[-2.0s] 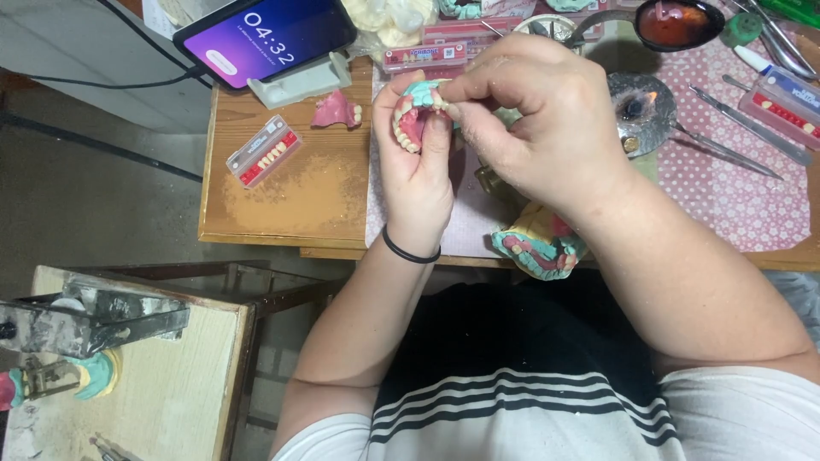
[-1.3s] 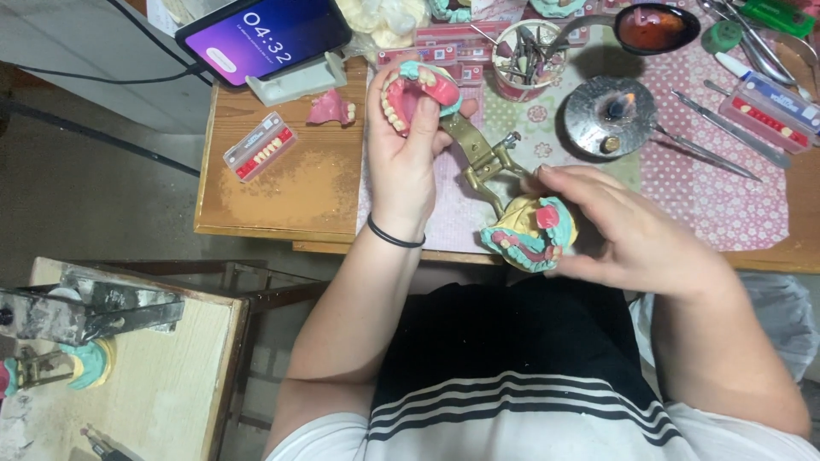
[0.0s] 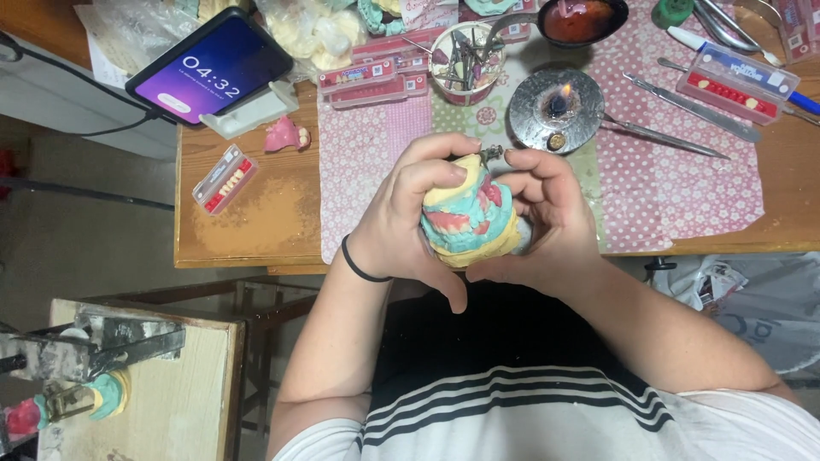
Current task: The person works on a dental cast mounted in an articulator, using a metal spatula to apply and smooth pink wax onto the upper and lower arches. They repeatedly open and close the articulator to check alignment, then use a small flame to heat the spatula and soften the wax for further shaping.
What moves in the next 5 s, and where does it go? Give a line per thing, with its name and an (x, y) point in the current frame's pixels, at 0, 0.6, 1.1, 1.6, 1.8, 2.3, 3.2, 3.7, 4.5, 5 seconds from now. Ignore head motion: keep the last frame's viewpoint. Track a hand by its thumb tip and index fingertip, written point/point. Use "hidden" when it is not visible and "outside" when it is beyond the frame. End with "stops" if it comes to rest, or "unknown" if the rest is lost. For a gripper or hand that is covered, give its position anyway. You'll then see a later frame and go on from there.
left hand: (460, 315)/(460, 176) (499, 243)/(474, 177) (496, 244)/(477, 175) (488, 257)/(464, 178) (491, 264)/(460, 189) (494, 264)/(461, 198) (488, 265)/(460, 193) (486, 263)/(456, 181) (484, 279)/(453, 160) (418, 202)/(453, 137)
right hand: (475, 276)/(512, 163) (477, 279)/(505, 159) (477, 275)/(499, 164) (483, 280)/(511, 171) (474, 275)/(517, 190) (474, 282)/(501, 202) (472, 284)/(509, 195) (480, 277)/(526, 198) (494, 246)/(533, 183) (507, 243)/(524, 183)

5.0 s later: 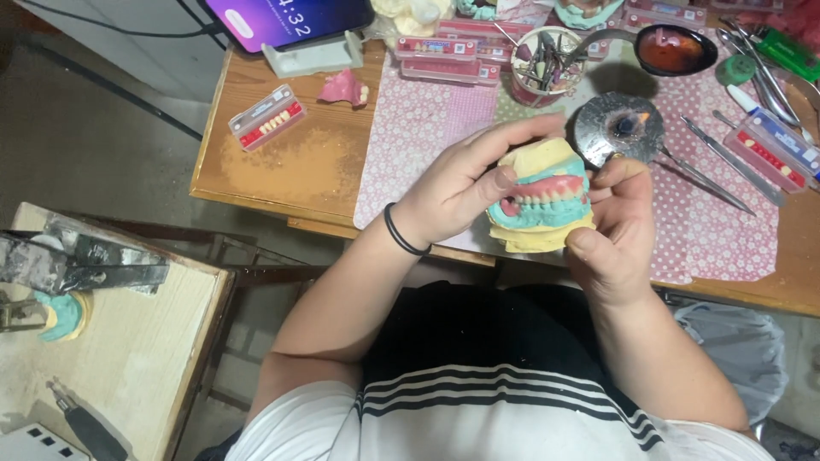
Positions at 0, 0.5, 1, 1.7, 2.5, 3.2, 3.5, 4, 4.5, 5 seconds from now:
dental cast in brass articulator: (541, 196) (545, 197) (547, 200) (560, 193) (525, 205) (512, 201) (517, 206) stops
left hand: (515, 173)/(553, 121) (514, 181)/(558, 130) (520, 190)/(563, 137) (568, 247)/(569, 135) (535, 251)/(521, 157) (528, 243)/(509, 154) (533, 248)/(516, 161) (534, 245)/(515, 165) stops
right hand: (574, 237)/(600, 185) (579, 237)/(603, 186) (575, 241)/(608, 189) (554, 261)/(626, 204) (491, 280)/(576, 221) (497, 281)/(546, 204) (498, 282)/(540, 215) stops

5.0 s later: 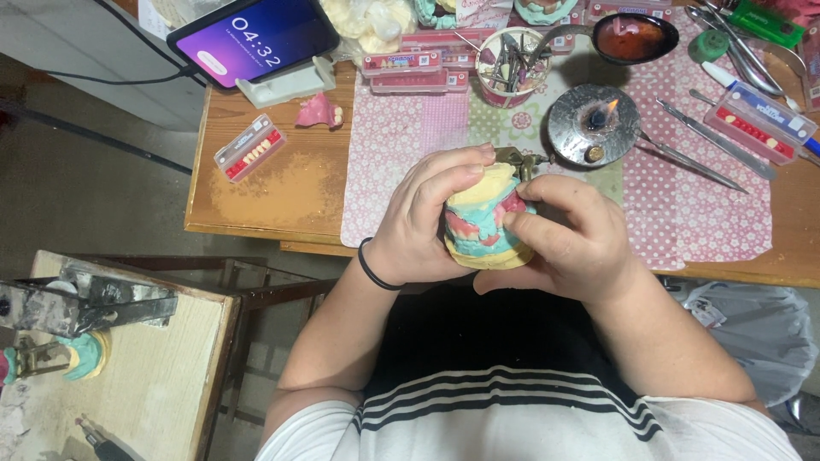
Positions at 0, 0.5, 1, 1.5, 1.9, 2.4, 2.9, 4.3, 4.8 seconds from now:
dental cast in brass articulator: (488, 214) (489, 215) (490, 211) (489, 211) (484, 202) (335, 148) (380, 152) (509, 183) (500, 182)
metal wax spatula: (694, 164) (694, 164) (694, 164) (694, 164) (694, 164) (694, 164) (694, 164) (717, 144) (710, 121)
left hand: (512, 248)/(479, 174) (511, 249)/(479, 175) (515, 246)/(482, 166) (512, 245)/(484, 163) (508, 242)/(468, 158) (388, 160)/(261, 123) (434, 162)/(325, 119) (515, 251)/(485, 113) (459, 190)/(479, 116)
right hand: (480, 291)/(512, 217) (483, 293)/(523, 215) (467, 264)/(522, 213) (474, 262)/(522, 210) (484, 260)/(544, 186) (377, 273)/(376, 207) (522, 270)/(586, 189) (683, 190)/(696, 143) (739, 103)/(698, 108)

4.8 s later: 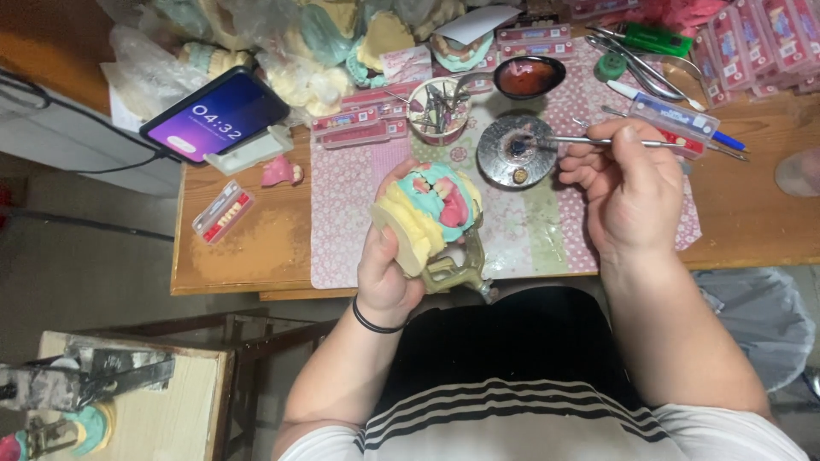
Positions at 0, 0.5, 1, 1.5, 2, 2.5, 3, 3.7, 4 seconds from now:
dental cast in brass articulator: (430, 220) (442, 218) (445, 217) (445, 221) (442, 221) (442, 229) stops
metal wax spatula: (607, 141) (634, 131) (614, 97) (558, 185) (549, 187) (613, 122) (610, 98) (540, 190) (538, 193)
left hand: (389, 235)/(408, 165) (395, 204)/(425, 163) (406, 200)/(432, 159) (399, 201)/(438, 163) (394, 196)/(438, 167) (391, 202)/(439, 175) stops
right hand: (621, 126)/(594, 132) (634, 114)/(605, 123) (627, 83)/(610, 88) (593, 175)/(569, 177) (577, 184)/(559, 180) (635, 110)/(615, 115) (634, 88)/(616, 89) (568, 187)/(550, 184) (567, 190)/(546, 186)

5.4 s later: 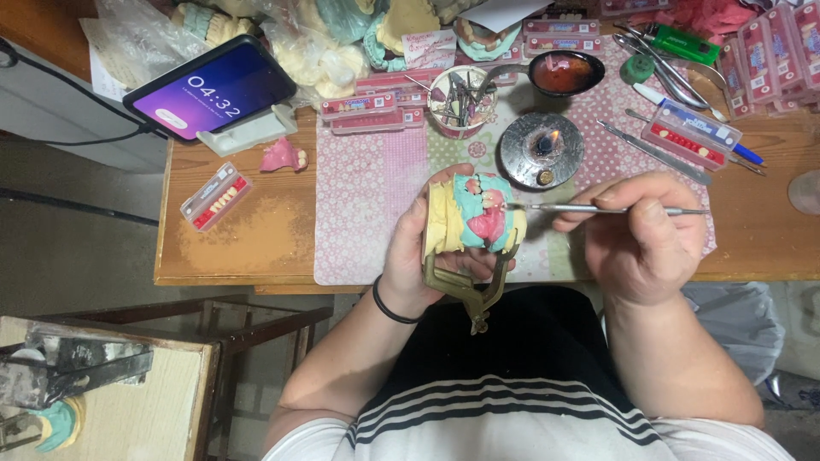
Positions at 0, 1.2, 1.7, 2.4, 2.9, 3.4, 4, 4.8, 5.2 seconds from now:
metal wax spatula: (607, 209) (590, 259) (685, 151) (694, 113) (636, 176) (626, 173) stops
right hand: (637, 206)/(607, 204) (604, 276)/(577, 251) (702, 141)/(676, 134) (721, 109)/(697, 103) (646, 182)/(640, 169) (641, 188)/(648, 205) (570, 241)/(608, 244) stops

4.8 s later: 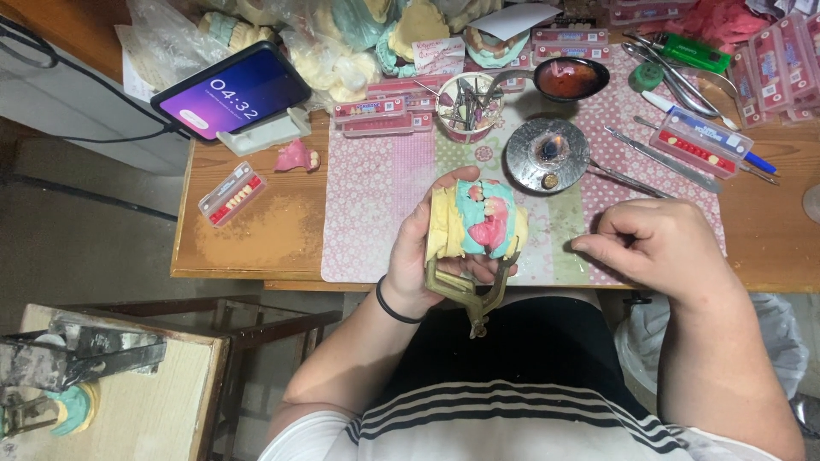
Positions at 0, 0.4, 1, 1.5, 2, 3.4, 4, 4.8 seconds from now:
dental cast in brass articulator: (477, 234) (476, 234) (476, 236) (475, 236) (475, 237) (431, 247) (448, 218) (457, 232)
left hand: (428, 202)/(474, 176) (426, 205)/(475, 176) (427, 207)/(474, 177) (426, 209)/(474, 177) (425, 211)/(473, 179) (468, 314)/(357, 237) (461, 251)/(409, 166) (476, 246)/(437, 190)
right hand: (575, 247)/(612, 253) (575, 246)/(612, 252) (576, 244)/(612, 252) (577, 243)/(613, 253) (577, 243)/(613, 253) (477, 329)/(457, 248) (454, 273)/(474, 204) (446, 301)/(491, 224)

